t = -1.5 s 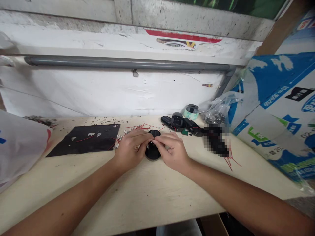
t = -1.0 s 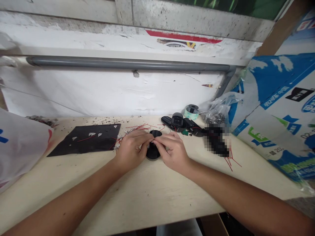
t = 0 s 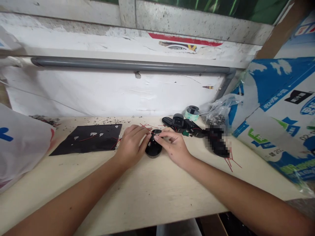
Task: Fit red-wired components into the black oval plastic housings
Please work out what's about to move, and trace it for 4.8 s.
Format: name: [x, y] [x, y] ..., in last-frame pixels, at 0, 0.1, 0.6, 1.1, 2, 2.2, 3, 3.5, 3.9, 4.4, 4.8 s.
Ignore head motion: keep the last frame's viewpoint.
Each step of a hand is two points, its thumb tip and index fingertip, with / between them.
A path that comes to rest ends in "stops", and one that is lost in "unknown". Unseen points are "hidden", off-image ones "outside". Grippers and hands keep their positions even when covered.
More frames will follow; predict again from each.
left hand: [149, 137]/[153, 134] [150, 137]/[154, 135] [147, 135]/[147, 139] [151, 136]/[154, 139] [150, 136]/[153, 139] [151, 137]/[154, 139] [155, 137]/[154, 130] [154, 138]/[152, 131] [154, 141]/[150, 131] [154, 141]/[153, 132] [155, 141]/[154, 135]
right hand: [155, 136]/[156, 138] [153, 138]/[154, 140] [162, 141]/[161, 128] [157, 136]/[158, 128] [155, 138]/[158, 130] [155, 137]/[158, 130] [154, 138]/[153, 132] [152, 139]/[151, 137] [152, 140]/[152, 137] [152, 140]/[151, 140] [152, 141]/[152, 141]

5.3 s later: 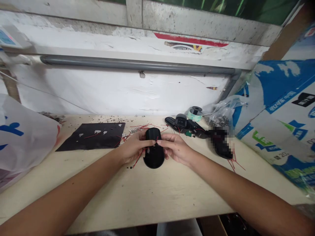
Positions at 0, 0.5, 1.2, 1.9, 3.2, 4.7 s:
black oval housing with red wires: [154, 148] [153, 152] [153, 152] [154, 152] [152, 142] [151, 135]
left hand: [160, 142]/[159, 138] [159, 147]/[161, 138] [158, 148]/[160, 139] [159, 147]/[161, 138] [154, 136]/[154, 133] [148, 130]/[150, 128]
right hand: [157, 142]/[155, 141] [157, 147]/[155, 143] [156, 148]/[154, 145] [157, 148]/[156, 144] [160, 140]/[157, 137] [163, 137]/[159, 135]

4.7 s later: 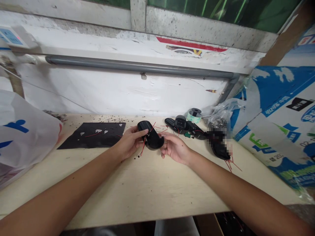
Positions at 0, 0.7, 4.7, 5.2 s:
black oval housing with red wires: [151, 135] [145, 131] hidden hidden
left hand: [149, 131]/[150, 128] [144, 126]/[142, 125] [143, 133]/[143, 136] [143, 134]/[143, 138]

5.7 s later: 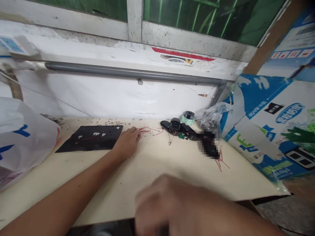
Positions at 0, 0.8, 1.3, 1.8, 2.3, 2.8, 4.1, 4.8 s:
black oval housing with red wires: [175, 125] [175, 125] [175, 125] [174, 126] [173, 125] [166, 120] [156, 121] [147, 122]
left hand: [139, 136]/[139, 138] [136, 136]/[140, 132] [138, 137]/[140, 132] [137, 137]/[140, 133] [137, 137]/[140, 133] [137, 136]/[141, 132] [145, 138]/[142, 121] [148, 142]/[146, 121]

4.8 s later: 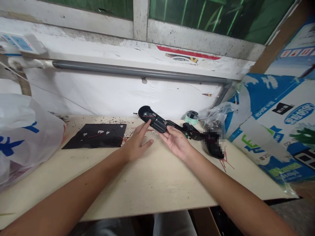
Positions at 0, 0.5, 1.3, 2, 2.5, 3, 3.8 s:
black oval housing with red wires: [153, 120] [157, 117] [162, 151] [150, 125] [151, 131] [152, 131] [153, 133]
left hand: [153, 140]/[151, 120] [148, 135]/[144, 122] [149, 133]/[153, 133] [151, 132]/[151, 124] [153, 132]/[151, 127] [153, 131]/[152, 127] [155, 133]/[157, 129]
right hand: [166, 126]/[169, 127] [168, 126]/[170, 126] [163, 128]/[162, 131] [158, 136]/[156, 135] [158, 136]/[157, 134] [156, 140]/[157, 145] [165, 129]/[166, 123]

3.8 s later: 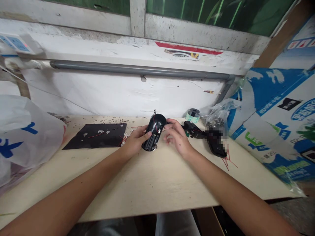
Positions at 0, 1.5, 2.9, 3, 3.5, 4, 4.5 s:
black oval housing with red wires: [154, 132] [155, 148] [153, 151] stops
left hand: [155, 132]/[157, 128] [159, 140]/[155, 130] [157, 138]/[157, 139] [157, 137]/[156, 139] [157, 137]/[157, 140] [157, 136]/[156, 140] [158, 139]/[156, 139]
right hand: [166, 127]/[166, 122] [160, 132]/[158, 127] [158, 136]/[155, 136] stops

